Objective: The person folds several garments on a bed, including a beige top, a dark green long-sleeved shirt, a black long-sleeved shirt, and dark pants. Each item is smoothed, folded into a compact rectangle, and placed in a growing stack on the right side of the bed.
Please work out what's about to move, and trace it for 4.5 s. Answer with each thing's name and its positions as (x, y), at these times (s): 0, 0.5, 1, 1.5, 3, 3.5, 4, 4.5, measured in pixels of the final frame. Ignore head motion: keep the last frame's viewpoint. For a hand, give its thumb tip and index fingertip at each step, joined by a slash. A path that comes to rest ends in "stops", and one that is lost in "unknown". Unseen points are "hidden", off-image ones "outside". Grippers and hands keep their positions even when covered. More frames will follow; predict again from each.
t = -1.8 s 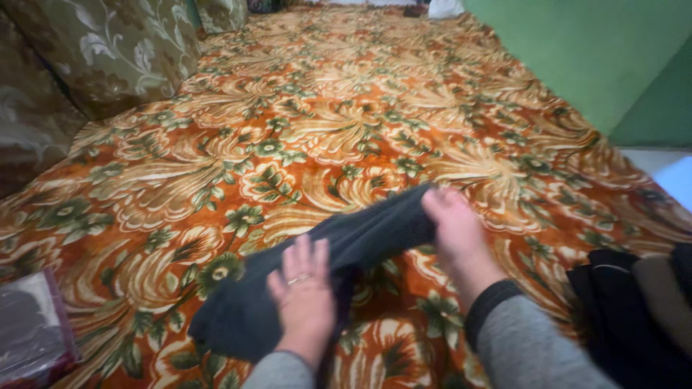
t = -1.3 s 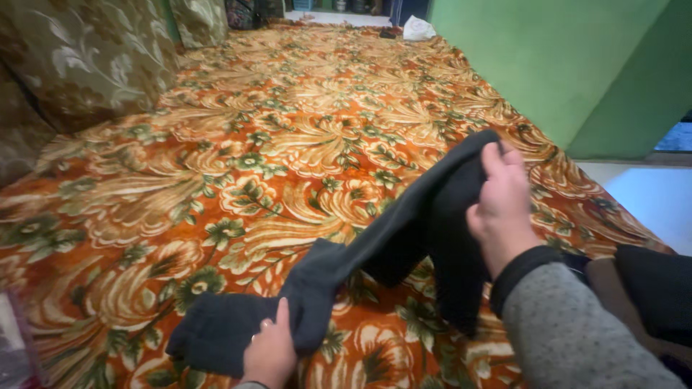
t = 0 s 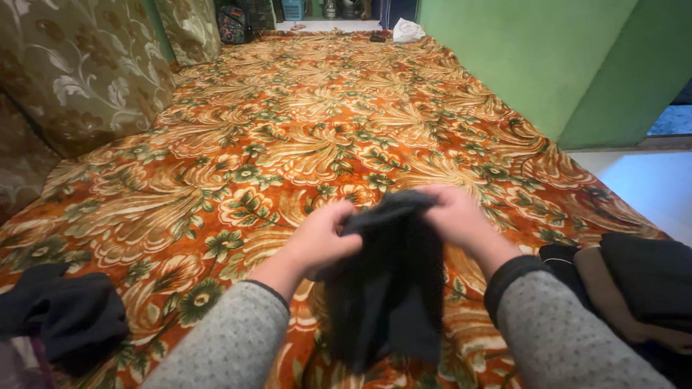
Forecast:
dark long-sleeved shirt with white tag: (384, 276) (391, 215) (378, 246) (383, 207) (360, 278) (366, 274) (362, 280) (371, 283)
left hand: (355, 241)/(355, 226) (360, 195)/(345, 163) (311, 235)/(303, 239) (291, 202)/(287, 189) (365, 329)/(352, 295) (351, 314)/(340, 290) (310, 285)/(302, 288) (331, 225)/(326, 218)
right hand: (414, 211)/(402, 198) (470, 142)/(470, 125) (466, 185)/(461, 173) (481, 177)/(477, 159) (404, 239)/(408, 232) (397, 293)/(405, 289) (406, 299)/(417, 301) (406, 226)/(403, 222)

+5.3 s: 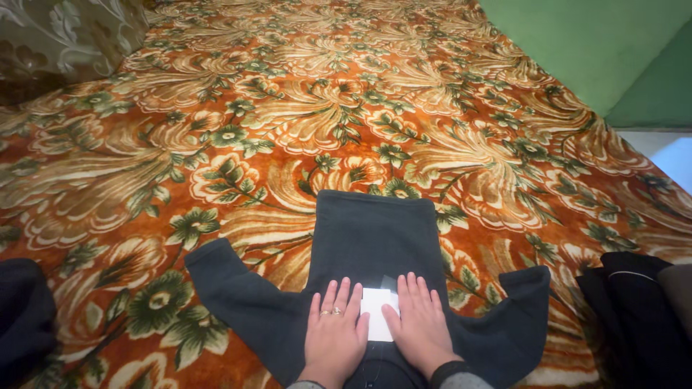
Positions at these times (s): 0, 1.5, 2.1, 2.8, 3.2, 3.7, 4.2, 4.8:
dark long-sleeved shirt with white tag: (376, 281) (375, 296) (380, 282) (371, 289) (374, 285) (363, 284) (355, 280) (365, 274)
left hand: (363, 315)/(355, 286) outside/(453, 351) (339, 292)/(346, 285) (297, 331)/(285, 314) (366, 348)/(361, 311) (261, 314)/(221, 300) (215, 281)/(211, 271) (359, 341)/(368, 304)
right hand: (383, 308)/(402, 278) (544, 267)/(547, 252) (357, 338)/(355, 303) (370, 358)/(385, 309) (382, 344)/(402, 300) (341, 350)/(356, 302) (302, 321)/(300, 303) (401, 315)/(407, 300)

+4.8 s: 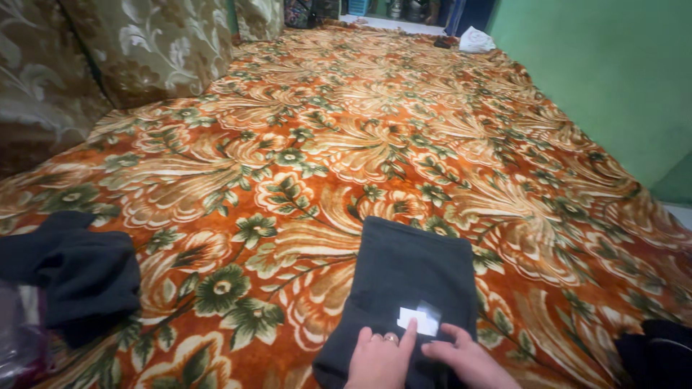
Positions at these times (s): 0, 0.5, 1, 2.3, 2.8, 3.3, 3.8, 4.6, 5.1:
left hand: (400, 355)/(411, 323) (383, 386)/(392, 336) (373, 356)/(389, 344) (359, 289)/(352, 301) (369, 309)/(350, 303) (419, 316)/(417, 294) (400, 312)/(397, 285) (400, 333)/(409, 303) (389, 311)/(366, 287)
right hand: (438, 342)/(444, 331) (458, 352)/(461, 337) (452, 370)/(435, 352) (491, 336)/(479, 341) (472, 323)/(486, 332) (421, 315)/(425, 286) (455, 302)/(471, 283) (446, 362)/(430, 315) (450, 362)/(426, 311)

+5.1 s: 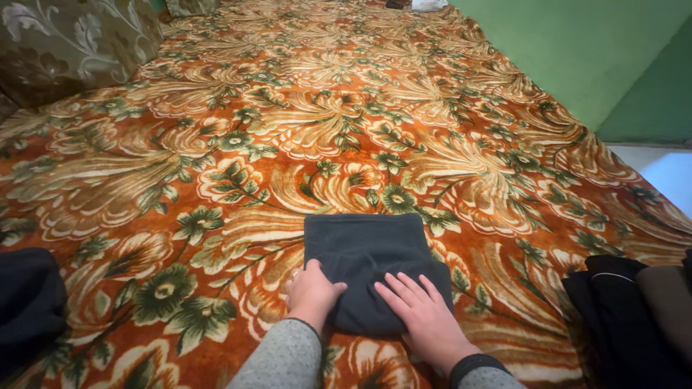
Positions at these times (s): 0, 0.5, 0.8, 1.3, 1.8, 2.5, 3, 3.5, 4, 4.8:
dark long-sleeved shirt with white tag: (370, 270) (366, 274) (364, 272) (365, 271) (372, 317) (365, 292) (368, 293) (394, 313) outside outside
left hand: (341, 288)/(315, 267) (302, 293)/(290, 289) (333, 303)/(337, 284) (323, 304)/(343, 277) (315, 337)/(325, 330) (359, 285)/(361, 263) (326, 285)/(305, 255) (323, 291)/(330, 301) (520, 245)/(511, 243) outside
right hand: (405, 329)/(375, 283) (390, 337)/(374, 278) (402, 329)/(374, 280) (403, 324)/(383, 284) (412, 337)/(402, 317) (360, 283)/(359, 260) (407, 279)/(417, 253) (452, 291)/(449, 289) outside outside

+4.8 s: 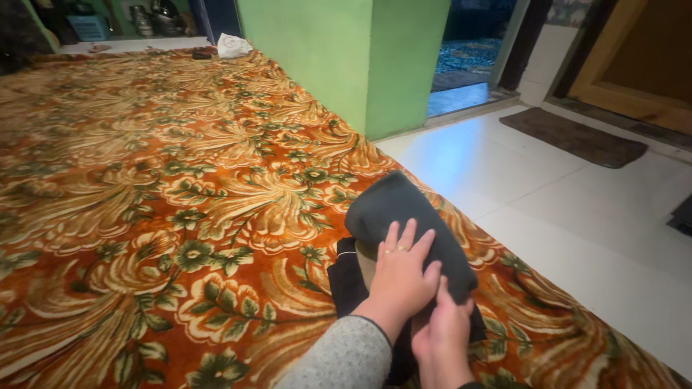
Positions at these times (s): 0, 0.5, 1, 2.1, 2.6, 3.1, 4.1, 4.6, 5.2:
dark long-sleeved shirt with white tag: (411, 232) (413, 234) (397, 240) (276, 258) stops
dark pants: outside outside outside outside outside outside (53, 274) (111, 302) (141, 358)
left hand: (437, 265)/(430, 230) (433, 271)/(437, 244) (422, 283)/(419, 257) (306, 271)/(297, 240) outside outside outside outside outside
right hand: (443, 278)/(457, 276) (474, 260)/(518, 256) (397, 238)/(399, 219) (312, 224)/(318, 214) outside outside outside/(11, 196) outside outside

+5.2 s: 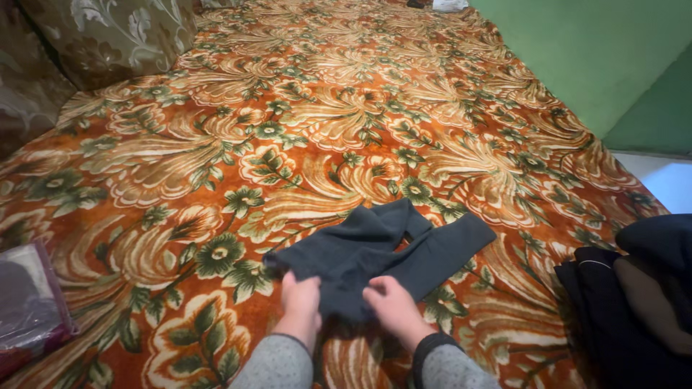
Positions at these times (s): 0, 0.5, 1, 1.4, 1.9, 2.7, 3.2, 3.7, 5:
dark pants: (368, 259) (391, 258) (418, 248) (525, 114) (375, 269) (340, 252) (343, 246) (350, 243) (388, 267)
left hand: (319, 276)/(302, 260) (339, 249)/(340, 228) (351, 220)/(353, 218) (478, 86)/(476, 49) (263, 273)/(268, 266) (257, 236)/(258, 231) (260, 233)/(247, 216) (307, 223)/(309, 214) (368, 278)/(373, 265)
right hand: (365, 289)/(371, 280) (414, 283)/(406, 284) (478, 250)/(470, 249) (605, 201)/(592, 185) (434, 305)/(432, 307) (424, 218)/(424, 222) (469, 221)/(488, 213) (405, 215)/(400, 205) (405, 277)/(400, 253)

